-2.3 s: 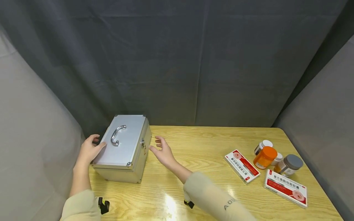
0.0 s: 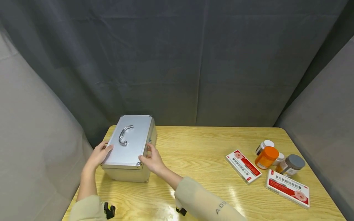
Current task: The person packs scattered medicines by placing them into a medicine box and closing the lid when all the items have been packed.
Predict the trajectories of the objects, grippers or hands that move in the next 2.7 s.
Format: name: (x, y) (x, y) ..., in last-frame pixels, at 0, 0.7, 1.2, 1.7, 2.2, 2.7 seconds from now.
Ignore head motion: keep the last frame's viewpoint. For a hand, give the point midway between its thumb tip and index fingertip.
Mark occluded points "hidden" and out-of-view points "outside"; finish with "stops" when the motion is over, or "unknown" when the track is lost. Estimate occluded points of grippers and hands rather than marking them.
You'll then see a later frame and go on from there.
silver metal medicine box with handle: (130, 149) (137, 148) (141, 148) (147, 148) (152, 147) (158, 146)
left hand: (119, 143) (126, 142) (131, 141) (136, 139) (142, 138) (148, 136)
right hand: (150, 148) (156, 149) (161, 149) (166, 149) (170, 150) (175, 150)

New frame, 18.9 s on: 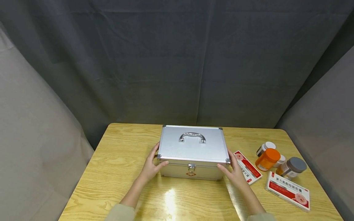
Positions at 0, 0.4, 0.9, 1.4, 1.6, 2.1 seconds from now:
left hand: (169, 150) (169, 150) (169, 148) (170, 144) (171, 142) (171, 139)
right hand: (226, 155) (226, 155) (226, 153) (227, 148) (227, 146) (227, 142)

